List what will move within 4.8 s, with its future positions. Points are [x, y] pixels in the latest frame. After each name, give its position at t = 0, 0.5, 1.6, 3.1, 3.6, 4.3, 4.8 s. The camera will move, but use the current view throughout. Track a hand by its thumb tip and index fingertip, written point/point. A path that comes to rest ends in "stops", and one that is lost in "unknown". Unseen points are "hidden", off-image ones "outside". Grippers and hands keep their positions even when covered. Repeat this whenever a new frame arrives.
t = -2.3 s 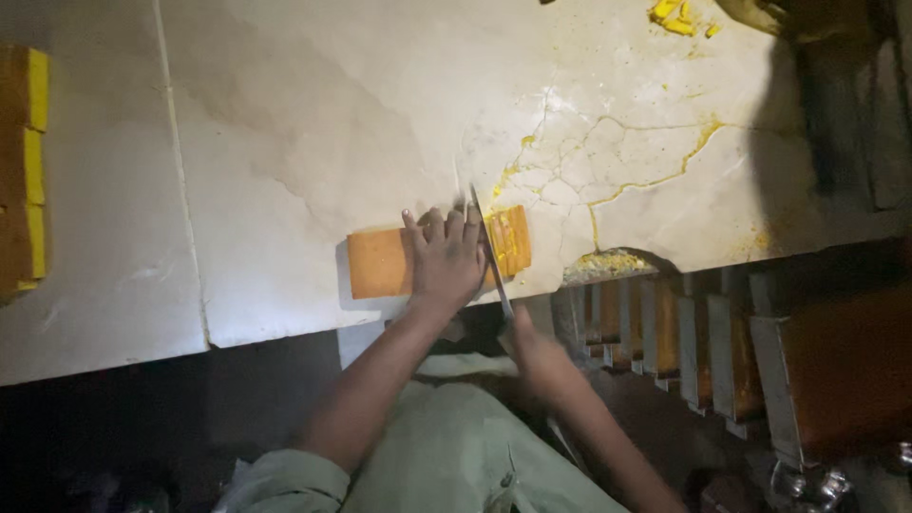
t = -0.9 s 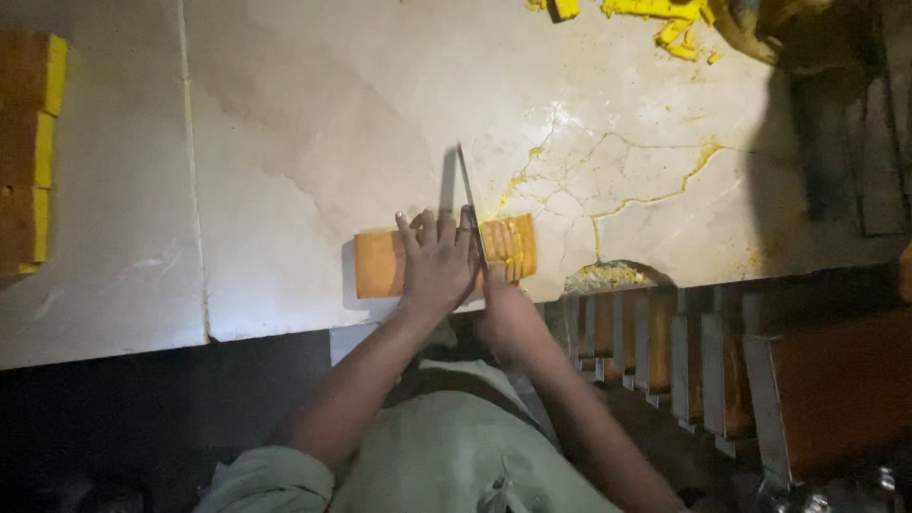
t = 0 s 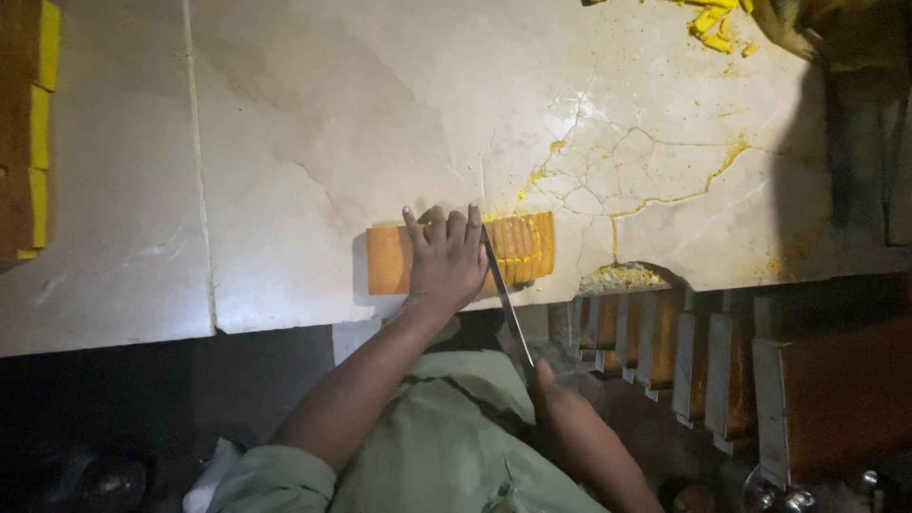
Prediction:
long round-tipped slicing knife: [513, 316] [482, 238] [474, 244] [456, 214] [460, 258] [452, 263] [461, 309]
left hand: [481, 251]/[469, 206] [475, 245]/[463, 201] [467, 248]/[452, 203] [448, 242]/[436, 193] [449, 250]/[433, 204] [438, 250]/[423, 202] [439, 253]/[427, 207]
right hand: [518, 414]/[526, 360] [480, 325]/[502, 289] [481, 338]/[501, 284] [458, 298]/[470, 258] [475, 346]/[483, 297] [464, 354]/[476, 309] [452, 421]/[477, 350]

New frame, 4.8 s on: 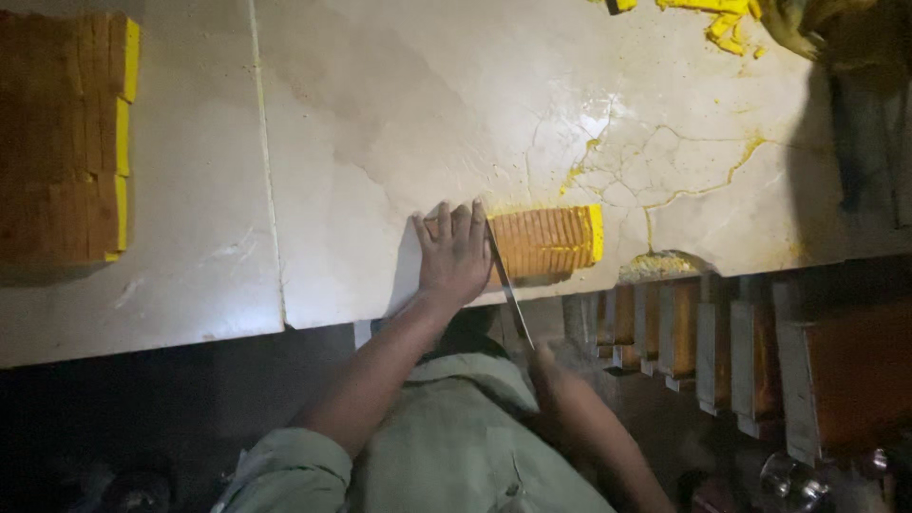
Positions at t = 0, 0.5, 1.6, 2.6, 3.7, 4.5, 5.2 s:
long round-tipped slicing knife: [512, 299] [477, 206] [478, 253] [474, 264] [455, 213] [443, 211] [448, 218]
left hand: [486, 247]/[475, 204] [478, 242]/[465, 198] [473, 249]/[456, 203] [458, 240]/[445, 200] [449, 242]/[440, 194] [440, 239]/[430, 196] [429, 243]/[412, 203]
right hand: [511, 405]/[529, 337] [490, 288]/[497, 244] [498, 341]/[507, 298] [485, 367]/[494, 291] [460, 301]/[472, 257] [453, 297]/[463, 259] [445, 303]/[464, 267]

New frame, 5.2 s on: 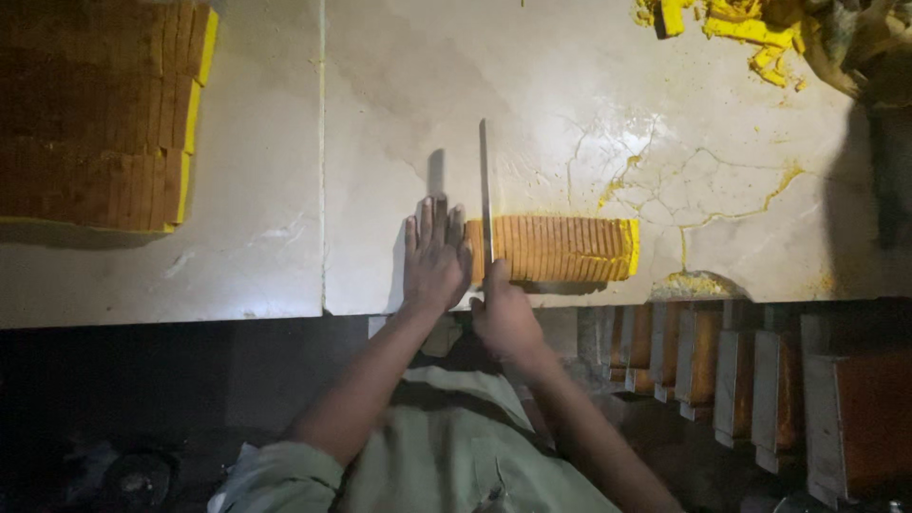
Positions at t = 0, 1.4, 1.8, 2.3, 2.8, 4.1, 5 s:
orange-crusted yellow cake loaf: [549, 249] [570, 248] [562, 249] [426, 246] outside [209, 235] [209, 235]
long round-tipped slicing knife: [487, 221] [629, 245] [635, 187] [494, 164] [160, 210] hidden [604, 156]
thin cake end slice: hidden [416, 243] [464, 74] outside stops
left hand: [466, 244]/[454, 204] [453, 249]/[433, 231] [482, 198]/[472, 154] [396, 311]/[355, 268] [0, 289]/outside [399, 238]/[356, 220] unknown
right hand: [478, 306]/[499, 271] [612, 317]/[621, 301] [621, 257]/[632, 244] [516, 231]/[522, 218] [219, 276]/[209, 259] [565, 180]/[548, 165] [652, 202]/[638, 194]

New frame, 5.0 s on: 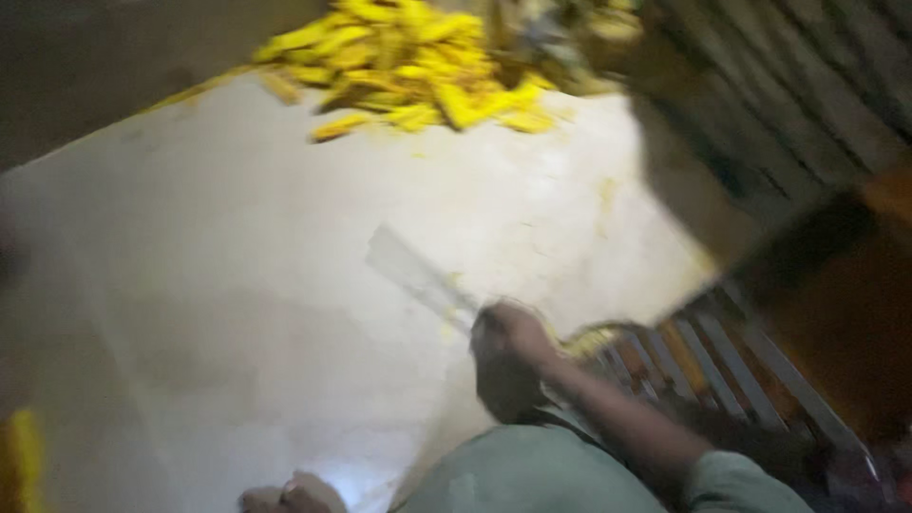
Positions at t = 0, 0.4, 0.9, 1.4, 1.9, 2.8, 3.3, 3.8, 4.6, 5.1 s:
long round-tipped slicing knife: [435, 285] [614, 238] [675, 178] stops
rectangular metal baking pan: hidden [861, 339] [861, 339] [850, 332] [888, 404] [466, 306] [468, 301] [483, 297] [476, 298] [480, 313]
paper-lined baked cake slab: hidden [872, 339] [872, 339] [859, 332] [734, 325] [472, 309] [467, 306] [479, 303] [473, 302] [475, 315]
broad black-handled knife: hidden hidden hidden hidden hidden hidden hidden [552, 236] [505, 174] [547, 193]
right hand: [494, 305]/[480, 302] [638, 272]/[642, 266] [726, 316]/[741, 298] [758, 372]/[763, 374] outside [702, 222]/[699, 215] [692, 183]/[695, 184] [561, 258]/[557, 256] [452, 223]/[427, 235] [564, 199]/[556, 197]

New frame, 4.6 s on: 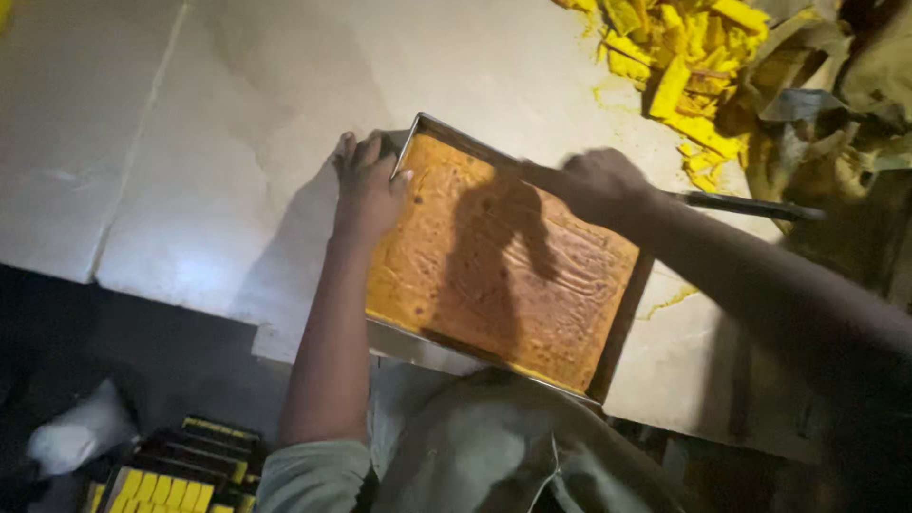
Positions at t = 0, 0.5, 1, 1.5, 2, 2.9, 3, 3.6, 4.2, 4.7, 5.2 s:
rectangular metal baking pan: [506, 264] [493, 264] [497, 233] [487, 253] [507, 255] [503, 263] [501, 270] [489, 258] [499, 272] [512, 284] [521, 280]
paper-lined baked cake slab: [502, 264] [489, 264] [496, 235] [482, 260] [497, 252] [497, 257] [495, 267] [483, 261] [494, 276] [480, 274] [495, 271]
broad black-handled knife: [648, 197] [656, 248] [638, 296] [600, 415] [532, 365] [595, 375] [558, 351] [384, 222] [398, 356] [760, 323] hidden
left hand: [415, 171]/[402, 150] [405, 202]/[396, 162] [399, 178]/[412, 147] [390, 182]/[386, 143] [366, 205]/[349, 187] [368, 223]/[354, 194] [370, 246]/[352, 216] [388, 152]/[386, 151] [391, 170]/[389, 167] [374, 152]/[373, 135] [358, 165]/[334, 172]
right hand: [560, 186]/[528, 172] [664, 268]/[660, 260] [636, 332]/[641, 291] [628, 460]/[599, 402] [433, 353]/[402, 309] [612, 422]/[590, 374] [569, 398]/[554, 345] [385, 255]/[387, 208] [423, 364]/[435, 321] [728, 333]/[746, 317] [605, 255]/[618, 253]

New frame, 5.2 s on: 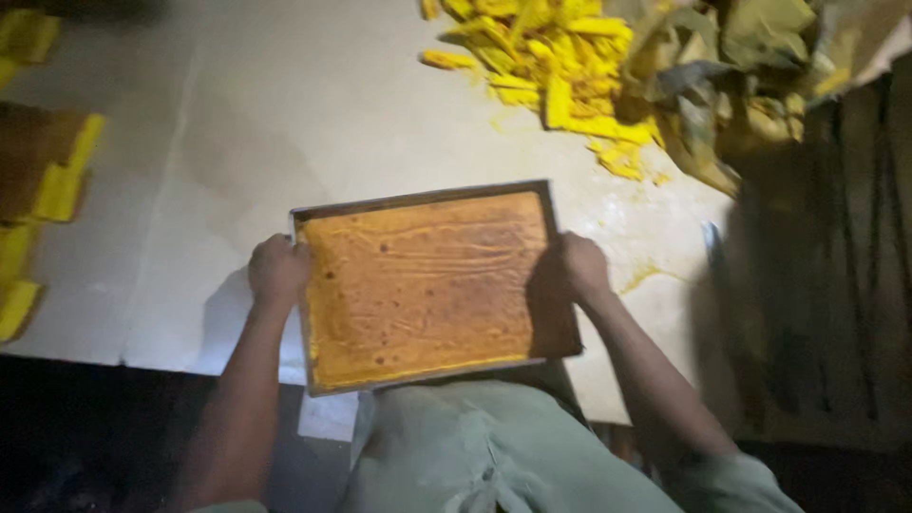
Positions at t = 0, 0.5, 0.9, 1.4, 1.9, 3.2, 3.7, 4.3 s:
rectangular metal baking pan: [433, 288] [397, 267] [402, 270] [414, 271] [481, 253] outside outside hidden
paper-lined baked cake slab: [432, 291] hidden hidden hidden hidden [402, 259] [402, 259] [377, 265]
left hand: [301, 231]/[288, 242] [239, 323]/[238, 290] [269, 245]/[282, 232] [284, 236]/[305, 238] [336, 242]/[339, 196] [570, 371]/[586, 346] [489, 323]/[494, 299] [388, 342]/[380, 308]
right hand: [539, 256]/[553, 252] [541, 331]/[540, 315] [533, 285]/[534, 282] [532, 282]/[543, 273] [818, 317]/[857, 239] outside outside [704, 331]/[697, 301]

